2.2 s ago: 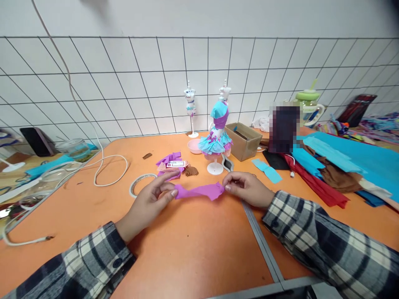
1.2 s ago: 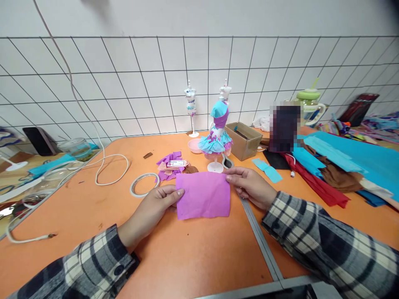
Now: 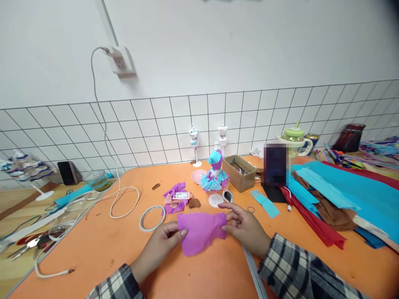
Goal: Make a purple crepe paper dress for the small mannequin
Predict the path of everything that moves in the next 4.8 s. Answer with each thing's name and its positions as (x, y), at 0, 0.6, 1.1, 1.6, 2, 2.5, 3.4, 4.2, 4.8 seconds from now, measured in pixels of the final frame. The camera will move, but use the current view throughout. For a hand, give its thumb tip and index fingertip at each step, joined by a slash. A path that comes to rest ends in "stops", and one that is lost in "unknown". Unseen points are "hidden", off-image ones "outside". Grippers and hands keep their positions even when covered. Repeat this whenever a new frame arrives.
purple crepe paper sheet: (201, 231) (217, 175) (218, 194) (217, 243) (220, 257) (217, 241) (213, 232) (211, 231) (211, 229)
left hand: (191, 231)/(190, 239) (203, 172)/(201, 174) (191, 197)/(195, 199) (186, 239)/(195, 235) (195, 278)/(204, 272) (203, 281)/(206, 264) (194, 237)/(189, 245) (219, 291)/(218, 241) (220, 293)/(217, 242)
right hand: (222, 227)/(219, 207) (235, 171)/(236, 163) (243, 195)/(243, 197) (240, 240)/(237, 247) (243, 246)/(240, 247) (239, 242)/(238, 244) (234, 231)/(240, 240) (232, 233)/(236, 238) (230, 252)/(219, 238)

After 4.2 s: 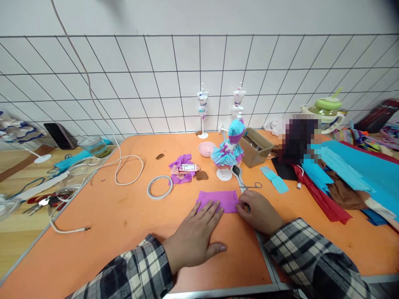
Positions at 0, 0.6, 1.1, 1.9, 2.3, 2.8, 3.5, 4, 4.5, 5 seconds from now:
purple crepe paper sheet: (218, 201) (218, 199) (217, 199) (221, 205) (220, 206) (237, 167) (232, 157) (232, 158) (235, 155) (240, 153)
small mannequin in blue and purple dress: (231, 145) (231, 145) (231, 145) (231, 145) (231, 145) (231, 145) (229, 144) (229, 147) (226, 148) (225, 154)
left hand: (226, 250)/(225, 211) (227, 252)/(224, 211) (227, 250)/(224, 210) (202, 206)/(206, 204) (212, 202)/(214, 206) (219, 142)/(215, 128) (228, 141)/(233, 136) (226, 144)/(233, 141) (223, 144)/(228, 139) (225, 147)/(228, 145)
right hand: (238, 204)/(241, 208) (236, 220)/(226, 207) (246, 213)/(235, 202) (247, 207)/(241, 209) (218, 208)/(215, 197) (238, 150)/(230, 152) (234, 146)/(231, 149) (233, 147)/(230, 151) (248, 154)/(241, 157) (253, 140)/(246, 138)

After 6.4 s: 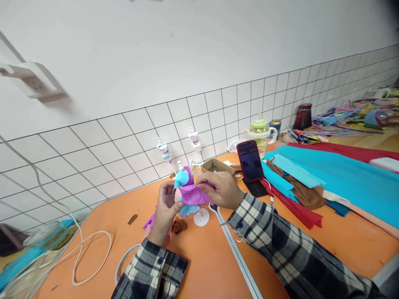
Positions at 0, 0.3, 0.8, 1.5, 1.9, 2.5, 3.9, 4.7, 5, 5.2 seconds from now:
purple crepe paper sheet: (194, 194) (177, 210) (180, 220) (197, 220) (193, 204) (192, 203) (193, 205) (195, 203) (198, 200) (199, 198)
left hand: (183, 202)/(175, 184) (180, 210)/(177, 192) (162, 222)/(168, 200) (176, 208)/(178, 209) (178, 198)/(184, 197) (180, 195)/(182, 200) (182, 200)/(186, 189) stops
right hand: (198, 187)/(195, 187) (194, 215)/(187, 219) (190, 196)/(188, 199) (194, 204)/(195, 210) (195, 193)/(197, 197) (196, 193)/(199, 197) (195, 194)/(198, 198) (199, 208)/(199, 194) (205, 196)/(204, 198) (207, 190)/(204, 192)

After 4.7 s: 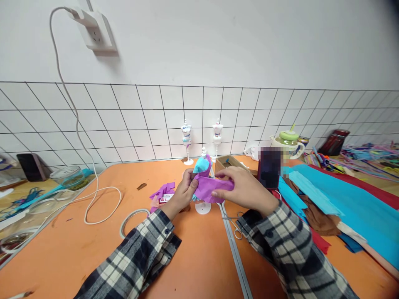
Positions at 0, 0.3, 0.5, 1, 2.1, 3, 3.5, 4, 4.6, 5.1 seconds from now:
purple crepe paper sheet: (209, 188) (212, 185) (213, 185) (207, 183) (209, 190) (211, 197) (213, 205) (212, 204) (201, 189) (191, 204)
small mannequin in blue and purple dress: (203, 178) (203, 177) (204, 177) (205, 178) (210, 184) (212, 190) (215, 196) (217, 196) (208, 185) (196, 205)
right hand: (213, 192)/(215, 180) (222, 184)/(220, 185) (224, 180)/(220, 180) (217, 174)/(217, 172) (213, 179)/(213, 176) (213, 183)/(210, 180) (214, 195)/(201, 181) (219, 200)/(213, 188) (202, 181)/(209, 178) (194, 200)/(204, 196)

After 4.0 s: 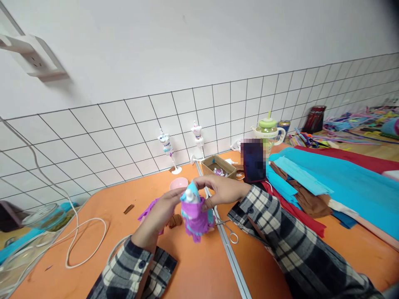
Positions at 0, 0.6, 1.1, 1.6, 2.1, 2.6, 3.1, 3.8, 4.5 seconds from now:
purple crepe paper sheet: (196, 218) (174, 209) (168, 228) (159, 217) (164, 218) (167, 214) (167, 223) (169, 223) (174, 223)
small mannequin in blue and purple dress: (195, 212) (177, 205) (171, 226) (161, 212) (165, 212) (170, 213) (170, 215) (171, 218) (175, 219)
left hand: (187, 195)/(193, 190) (177, 213)/(174, 186) (174, 228)/(171, 208) (162, 209)/(161, 198) (171, 215)/(168, 200) (177, 219)/(175, 195) (173, 206)/(180, 201) (183, 220)/(183, 196) (186, 222)/(179, 191)
right hand: (199, 215)/(192, 202) (172, 201)/(184, 193) (169, 222)/(183, 214) (176, 217)/(172, 213) (179, 214)/(173, 213) (173, 217)/(173, 211) (176, 217)/(178, 220) (181, 210)/(183, 215) (180, 215)/(175, 189)

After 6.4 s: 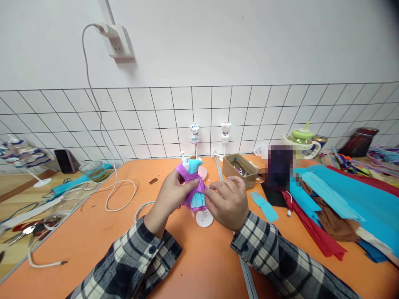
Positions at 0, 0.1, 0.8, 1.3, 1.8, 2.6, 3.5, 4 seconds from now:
purple crepe paper sheet: (194, 190) (193, 190) (194, 191) (200, 191) (206, 196) (206, 194) (206, 200) (204, 197)
small mannequin in blue and purple dress: (195, 184) (194, 185) (195, 187) (201, 189) (207, 193) (207, 192) (206, 193) (202, 189)
left hand: (200, 179)/(194, 174) (199, 180)/(195, 175) (203, 183)/(201, 179) (208, 188)/(197, 163) (213, 196)/(197, 162) (217, 200)/(199, 161) (206, 189)/(204, 188) (205, 191)/(204, 183)
right hand: (208, 192)/(207, 195) (206, 195)/(205, 197) (205, 195)/(204, 194) (209, 187)/(208, 182) (210, 189)/(210, 184) (211, 192)/(209, 183) (208, 192)/(203, 175) (206, 186)/(212, 184)

